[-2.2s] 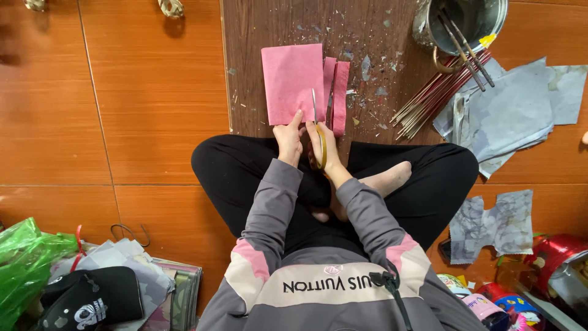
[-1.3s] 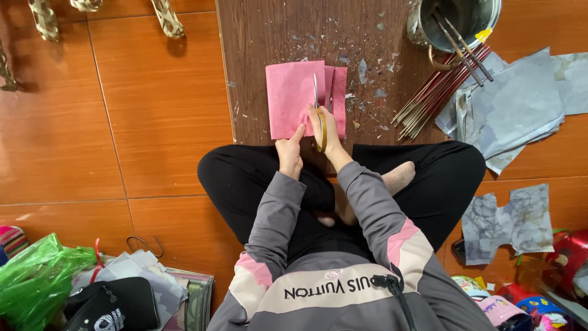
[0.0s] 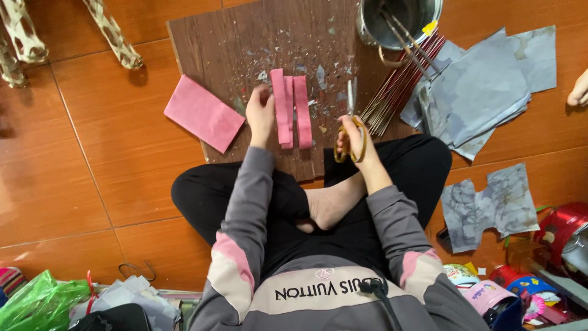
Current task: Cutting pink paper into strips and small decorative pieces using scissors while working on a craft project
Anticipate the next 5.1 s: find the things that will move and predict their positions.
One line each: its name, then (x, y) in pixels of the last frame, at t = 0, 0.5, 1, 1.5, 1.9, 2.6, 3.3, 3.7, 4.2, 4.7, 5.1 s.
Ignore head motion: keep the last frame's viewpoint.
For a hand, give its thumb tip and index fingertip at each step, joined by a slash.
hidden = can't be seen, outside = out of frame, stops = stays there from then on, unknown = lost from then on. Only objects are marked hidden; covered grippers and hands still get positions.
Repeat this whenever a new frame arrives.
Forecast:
gold-handled scissors: (351, 121) (336, 123) (309, 152) (320, 173) (347, 139) (345, 122) (336, 146) (336, 153) (301, 152) (286, 162) (282, 194)
pink paper strip: (281, 108) (280, 108) (265, 155) (281, 171) (312, 142) (316, 111) (309, 162) (303, 190) (283, 225) (278, 210) (264, 231)
left hand: (273, 97)/(267, 87) (282, 88)/(272, 84) (278, 140)/(285, 137) (299, 156)/(302, 161) (335, 119)/(335, 126) (335, 100)/(336, 108) (325, 130)/(327, 139) (310, 134)/(316, 144) (276, 164)/(282, 160) (256, 176)/(265, 173) (244, 189)/(252, 186)
right hand: (344, 117)/(339, 119) (324, 123)/(323, 125) (298, 166)/(305, 147) (308, 191)/(313, 164) (338, 146)/(342, 141) (338, 130)/(342, 121) (330, 154)/(327, 147) (324, 164)/(322, 157) (280, 158)/(287, 148) (274, 185)/(277, 164) (276, 210)/(274, 191)

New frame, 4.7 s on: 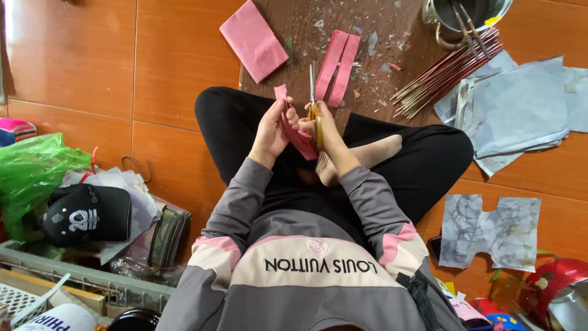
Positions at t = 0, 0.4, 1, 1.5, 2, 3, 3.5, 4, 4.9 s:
gold-handled scissors: (313, 107) (300, 128) (330, 129) (325, 122) (327, 128) (385, 141) (413, 109) (400, 122) (379, 129)
pink paper strip: (294, 127) (278, 140) (276, 141) (279, 151) (278, 150) (356, 117) (367, 116) (353, 127) (326, 132)
left hand: (283, 99)/(293, 99) (267, 114)/(275, 115) (277, 138)/(285, 142) (284, 147)/(292, 155) (287, 142)/(292, 152) (369, 116)/(366, 130) (375, 123)/(371, 131) (353, 138)/(353, 147) (342, 125)/(340, 139)
right hand: (294, 124)/(304, 106) (290, 140)/(294, 121) (301, 140)/(314, 123) (299, 133)/(312, 113) (305, 138)/(313, 121) (372, 143)/(377, 133) (385, 116)/(404, 95) (363, 130)/(385, 107) (355, 136)/(370, 118)

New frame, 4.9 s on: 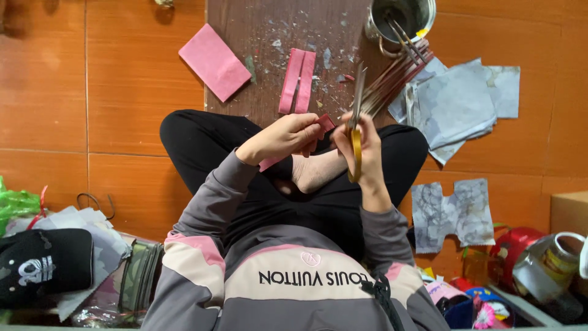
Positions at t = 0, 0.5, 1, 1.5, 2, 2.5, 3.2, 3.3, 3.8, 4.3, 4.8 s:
gold-handled scissors: (355, 127) (325, 151) (322, 149) (318, 151) stops
pink paper strip: (308, 134) (293, 138) (287, 140) (286, 142) (279, 143) (281, 142) (292, 136) (292, 136) (290, 134) (295, 131) (301, 128)
left hand: (321, 126)/(321, 140) (309, 124)/(309, 136) (305, 131)/(305, 142) (303, 134)/(303, 146) (299, 135)/(296, 148) (300, 136)/(295, 150) (303, 134)/(299, 147) (304, 136)/(300, 148) (300, 136)/(298, 150) stops
right hand: (334, 135)/(344, 118) (315, 165)/(315, 144) (313, 161)/(311, 152) (314, 161)/(309, 151) (311, 162)/(305, 154) (309, 161)/(305, 154) (308, 157)/(306, 149) (309, 158)/(307, 152) (306, 161)/(302, 154) stops

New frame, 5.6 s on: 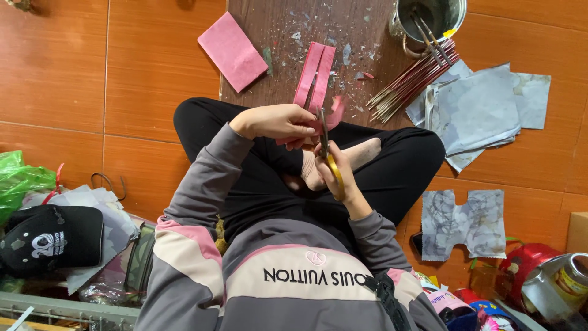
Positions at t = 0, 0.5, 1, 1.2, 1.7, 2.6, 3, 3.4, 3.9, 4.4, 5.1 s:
gold-handled scissors: (327, 152) (325, 150) (326, 151) (325, 152) (325, 154) (326, 150) (326, 152) (326, 149) (325, 147) (324, 148) (342, 128)
pink paper strip: (322, 123) (323, 118) (325, 118) (326, 119) (324, 119) (325, 120) (330, 123) (334, 118) (333, 117) (334, 114) (349, 90)
left hand: (316, 134)/(313, 146) (312, 133)/(312, 144) (313, 132)/(313, 142) (317, 135)/(317, 146) (318, 138)/(314, 148) (309, 129)/(312, 135) (314, 130)/(316, 138) (316, 123)/(317, 128) (317, 122)/(319, 122) (321, 122)/(320, 121) (343, 94)/(339, 95)
right hand: (316, 160)/(314, 151) (314, 159)/(312, 151) (314, 158)/(312, 147) (315, 156)/(312, 151) (313, 160)/(311, 156) (313, 156)/(311, 147) (313, 157)/(310, 151) (312, 154)/(310, 146) (314, 151)/(313, 144) (312, 152)/(310, 146) (333, 130)/(332, 125)

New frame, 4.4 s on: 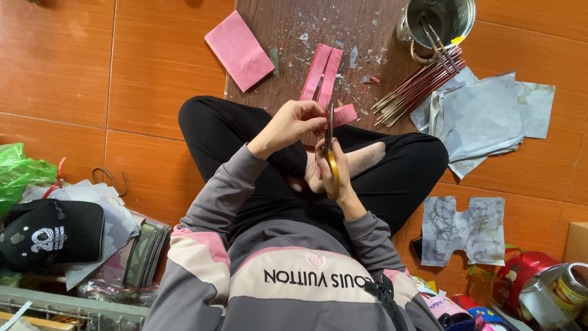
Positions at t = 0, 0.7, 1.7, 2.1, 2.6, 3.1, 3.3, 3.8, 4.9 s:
gold-handled scissors: (330, 149) (348, 129) (354, 84) (355, 76) (411, 103) (398, 102) (399, 105) (384, 107) (328, 144)
pink paper strip: (342, 115) (356, 93) (363, 67) (375, 37) stops
pink paper strip: (329, 80) (329, 80) (329, 80) (329, 80) (329, 80) (329, 80) (334, 84) (333, 83) (299, 114)
left hand: (328, 123)/(327, 122) (352, 96)/(347, 96) (347, 67)/(344, 68) (345, 63)/(342, 65) (350, 80)/(347, 74) (329, 114)/(320, 110) (325, 112)/(317, 110) (322, 108)/(318, 104) (282, 79)/(297, 79)
right hand: (318, 153)/(316, 147) (339, 131)/(339, 126) (346, 89)/(350, 85) (352, 80)/(354, 75) (398, 103)/(399, 102) (385, 105)/(385, 104) (386, 105)/(384, 105) (372, 107)/(372, 107) (315, 156)/(317, 140)

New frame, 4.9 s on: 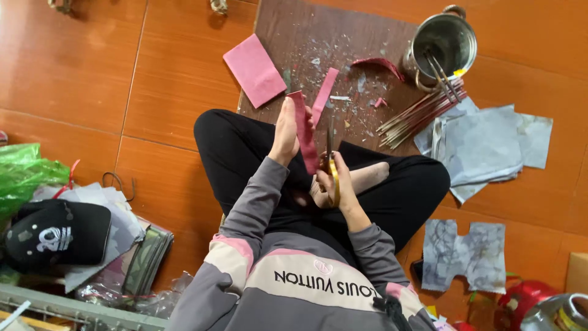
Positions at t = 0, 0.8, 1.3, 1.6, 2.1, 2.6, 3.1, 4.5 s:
gold-handled scissors: (331, 162) (358, 149) (383, 121) (386, 118) (381, 117) (385, 113) stops
pink paper strip: (305, 131) (346, 125) (373, 88) (373, 89) (377, 79) (381, 73) (382, 73) (387, 72)
left hand: (290, 98)/(304, 99) (353, 125)/(353, 136) (381, 98)/(376, 103) (381, 101)/(378, 105) (380, 92)/(377, 99) stops
right hand: (318, 172)/(320, 157) (350, 154)/(354, 146) (376, 124)/(376, 125) (378, 121)/(377, 124) (372, 115)/(371, 117) (376, 114)/(376, 111) stops

